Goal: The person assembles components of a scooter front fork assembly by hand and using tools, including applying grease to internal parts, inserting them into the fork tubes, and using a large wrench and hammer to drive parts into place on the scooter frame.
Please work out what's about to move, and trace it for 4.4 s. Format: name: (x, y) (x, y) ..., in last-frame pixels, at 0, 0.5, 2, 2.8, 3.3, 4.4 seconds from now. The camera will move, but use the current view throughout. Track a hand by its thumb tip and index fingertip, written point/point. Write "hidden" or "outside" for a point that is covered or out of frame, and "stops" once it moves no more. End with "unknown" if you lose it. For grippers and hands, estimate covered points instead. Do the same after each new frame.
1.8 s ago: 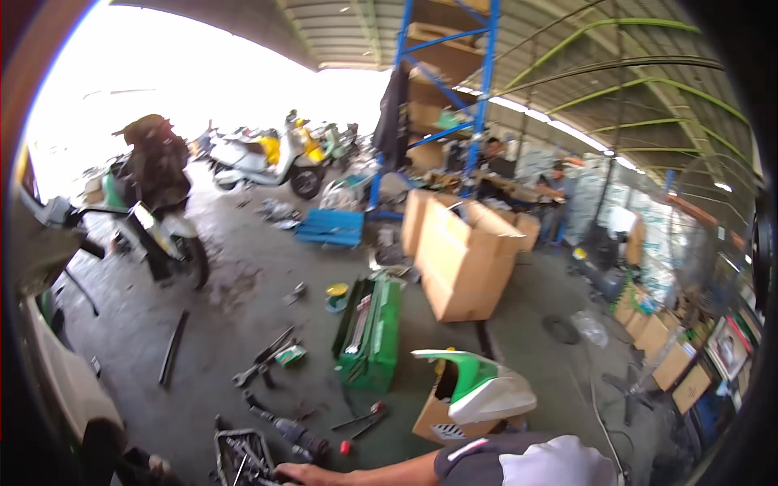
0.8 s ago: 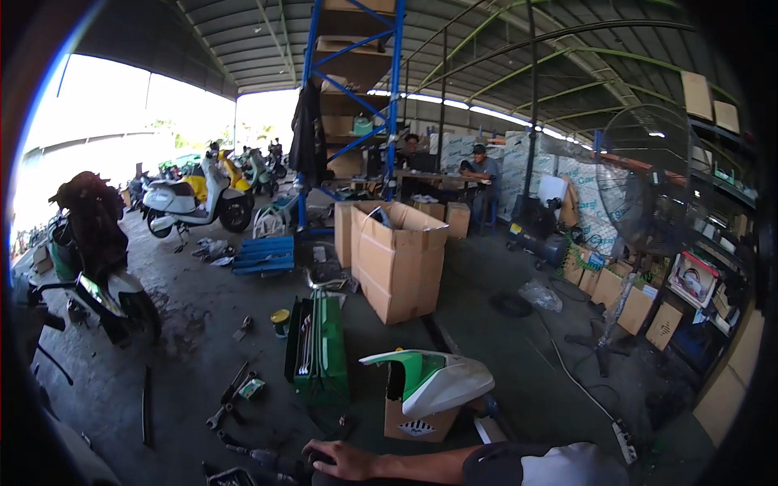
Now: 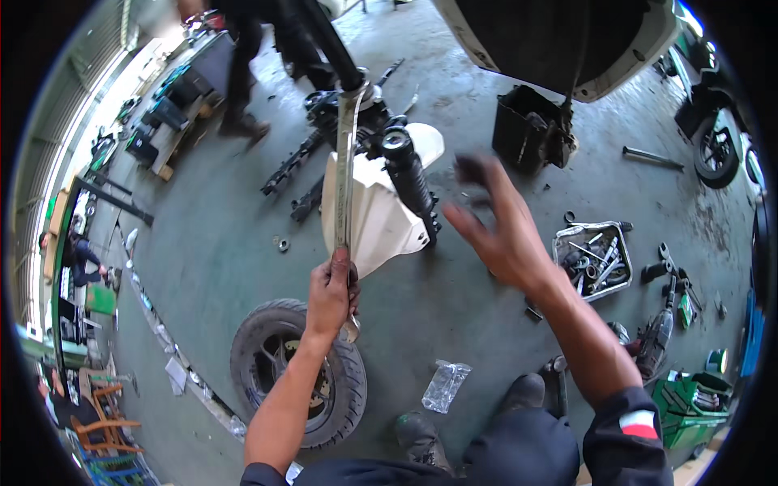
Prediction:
large silver combination wrench: (344, 200) (188, 116) (387, 349) (393, 349) (433, 364) (492, 364)
front fork assembly with white fender: (377, 170) (385, 164) (380, 148) (381, 146) (381, 146) (396, 155)
silver bearing race ring: (355, 90) (355, 90) (388, 83) (378, 88) (378, 88) (362, 97)
left hand: (341, 247)/(351, 282) (169, 111)/(206, 172) (398, 371)/(408, 385) (414, 377)/(407, 379) (455, 393)/(456, 394) (349, 128)/(365, 134)
right hand: (447, 212)/(464, 163) (365, 141)/(419, 83) (390, 90)/(400, 69) (413, 94)/(436, 74) (473, 297)/(478, 277) (509, 392)/(519, 382)

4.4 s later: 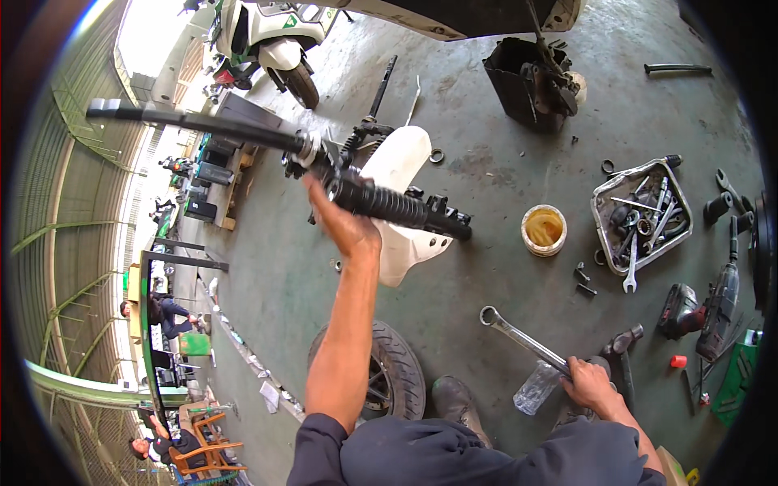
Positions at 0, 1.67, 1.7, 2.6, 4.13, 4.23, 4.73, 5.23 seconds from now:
large silver combination wrench: (543, 352) (540, 356) (541, 355) (540, 354) (528, 362) (531, 360) (547, 362) (555, 358)
front fork assembly with white fender: (365, 182) (336, 256) (336, 256) (334, 257) (356, 251) stops
silver bearing race ring: (309, 148) (272, 241) (272, 241) (272, 241) hidden hidden hidden (280, 242)
left hand: (309, 180)/(334, 173) (272, 252)/(249, 234) (274, 251)/(249, 233) (270, 250)/(244, 238) unknown
right hand: (563, 382)/(574, 369) (573, 380)/(577, 366) (572, 380)/(577, 366) (571, 379)/(577, 365) (550, 396)/(558, 373) (552, 399)/(561, 373) (656, 370)/(669, 360) (610, 396)/(627, 376)

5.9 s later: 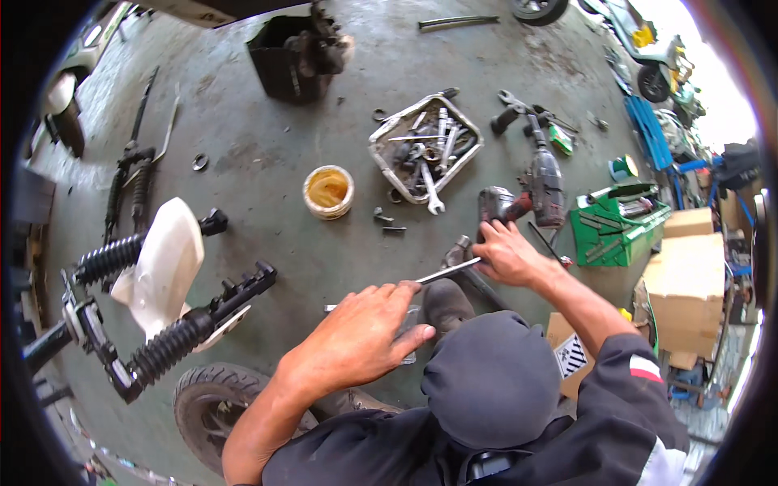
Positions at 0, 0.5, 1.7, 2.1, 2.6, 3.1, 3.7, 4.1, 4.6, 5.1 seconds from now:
large silver combination wrench: (435, 277) (421, 283) (668, 197) (659, 195) (645, 211) (634, 221) (634, 221) hidden hidden hidden
large flat screwdriver with dark handle: (551, 117) (551, 117) (551, 117) (551, 117) (551, 117) (551, 117) (551, 117) (545, 121) (548, 109) (513, 117)
left hand: (429, 336)/(415, 292) (411, 347)/(400, 307) (409, 264)/(393, 250) (389, 269)/(370, 258) (370, 279)/(354, 271) (359, 283)/(340, 282) (355, 258)/(342, 266) (292, 383)/(281, 391) (307, 365)/(304, 380) (361, 223)/(344, 187)
right hand: (480, 272)/(480, 259) (493, 286)/(491, 278) (686, 187)/(680, 192) (687, 175)/(682, 190) (667, 193)/(667, 201) (641, 205)/(651, 212) (554, 128)/(553, 130) (524, 103)/(526, 107) (544, 92)/(543, 102) unknown

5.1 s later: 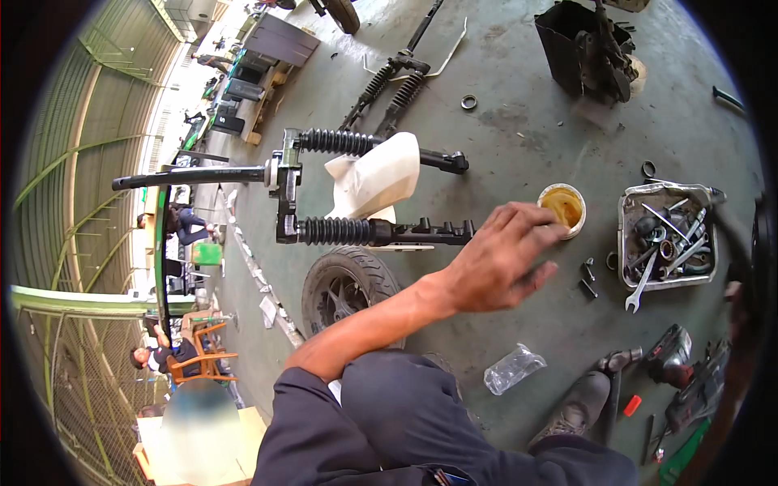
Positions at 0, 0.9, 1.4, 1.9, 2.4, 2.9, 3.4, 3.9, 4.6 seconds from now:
ball-peen hammer with black handle: (614, 386) (614, 386) (614, 386) (656, 346) (596, 337) (588, 314) (684, 347) (620, 264) (604, 276)
large flat screwdriver with dark handle: (749, 285) (362, 203) (367, 206) (367, 181) (359, 150) (357, 150) (372, 138) (363, 154) (349, 162)
left hand: (551, 275)/(561, 233) (423, 245)/(428, 201) (420, 233)/(429, 199) (405, 193)/(396, 150) (413, 154)/(390, 113) (400, 151)/(388, 113) (385, 143)/(387, 110) (386, 165)/(390, 131) (379, 167)/(382, 139)

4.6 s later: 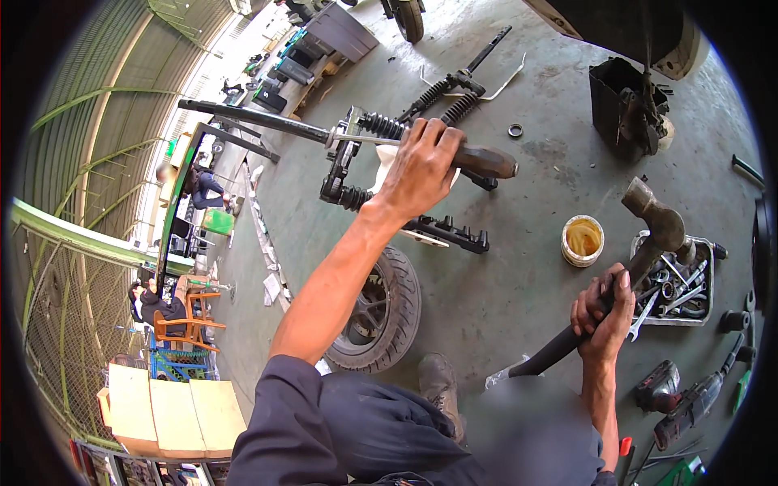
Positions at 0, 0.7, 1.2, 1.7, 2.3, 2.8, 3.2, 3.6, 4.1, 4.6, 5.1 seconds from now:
front fork assembly with white fender: (378, 165) (378, 165) (366, 156) (374, 174) (365, 205) (358, 280) (330, 274) (350, 279) (344, 277) (286, 284) (286, 284)
ball-peen hammer with black handle: (626, 277) (583, 271) (527, 325) (505, 346) (505, 346) (505, 346) (505, 346) (505, 346) (517, 343) (525, 343) (512, 332)
large flat screwdriver with dark handle: (428, 149) (445, 193) (326, 141) (330, 151) (309, 199) (328, 323) (340, 346) (348, 347) (338, 343) (259, 301) (261, 288)
silver bearing race ring: (332, 139) (332, 139) hidden hidden hidden hidden (294, 299) (319, 316) stops
left hand: (447, 163)/(459, 138) (454, 200)/(465, 185) (335, 142)/(325, 127) (343, 151)/(342, 144) (321, 176)/(327, 175) (328, 289)/(341, 290) (324, 327)/(332, 317) (334, 329)/(341, 322) (333, 323)/(331, 316) (258, 292)/(267, 287) (254, 281)/(272, 273)
right hand: (628, 270)/(607, 293) (568, 267)/(565, 284) (533, 340)/(548, 338) (453, 237)/(460, 201) (464, 266)/(475, 245) (430, 245)/(442, 218) (382, 242)/(361, 220) (386, 244)/(363, 233) (527, 359)/(524, 337) (532, 354)/(533, 336) (514, 344)/(522, 335)

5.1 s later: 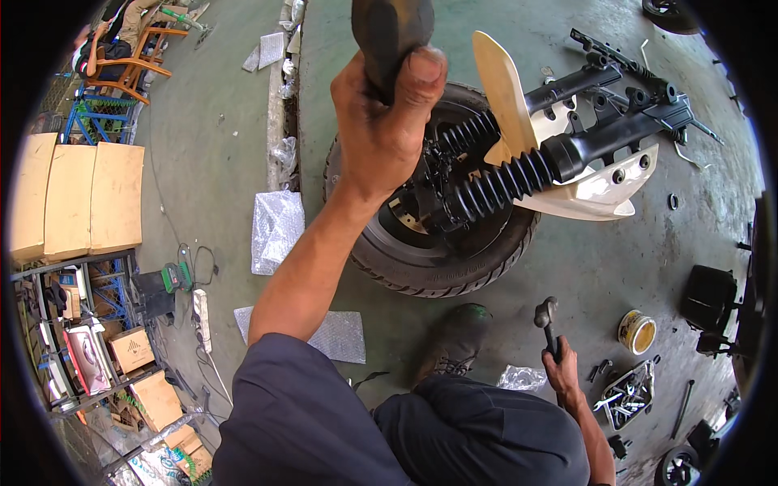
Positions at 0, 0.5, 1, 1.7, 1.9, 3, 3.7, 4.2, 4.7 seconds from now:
ball-peen hammer with black handle: (552, 340) (691, 286) hidden hidden (725, 198) hidden (604, 332) (549, 354) (549, 354)
large flat screwdriver with dark handle: (391, 79) (413, 101) (392, 100) (401, 114) (423, 121) (450, 108) (497, 334) (480, 367) (480, 367)
silver bearing race ring: (400, 173) (400, 173) (400, 173) (400, 173) (400, 173) (400, 173) (400, 173) (400, 173) (326, 225)
left hand: (426, 59)/(431, 66) (500, 90)/(471, 85) (509, 110)/(487, 104) (506, 111)/(486, 106) (509, 131)/(494, 123) (518, 104)/(499, 113) (541, 341)/(532, 320) (493, 308)/(480, 297) (357, 225)/(345, 197)
right hand: (547, 352)/(556, 350) (685, 297)/(653, 244) unknown

